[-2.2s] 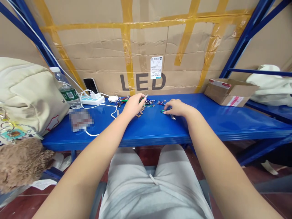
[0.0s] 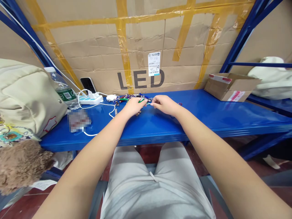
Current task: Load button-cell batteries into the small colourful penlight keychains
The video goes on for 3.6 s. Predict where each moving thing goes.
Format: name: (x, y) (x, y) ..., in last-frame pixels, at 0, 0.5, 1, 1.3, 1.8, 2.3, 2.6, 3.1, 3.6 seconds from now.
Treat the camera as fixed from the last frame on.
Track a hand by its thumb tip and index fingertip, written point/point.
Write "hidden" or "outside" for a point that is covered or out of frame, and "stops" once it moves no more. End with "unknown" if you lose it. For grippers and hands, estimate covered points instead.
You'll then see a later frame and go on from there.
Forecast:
green penlight keychain: (141, 100) (145, 102) (149, 101) (151, 100) (151, 96) (153, 91) stops
right hand: (151, 104)/(153, 105) (150, 107)/(150, 107) (153, 99)/(154, 100) (152, 99)/(153, 100) (152, 100)/(152, 100) (154, 100)/(154, 95) (154, 103)/(153, 99) (153, 105)/(151, 102) (153, 106)/(152, 103)

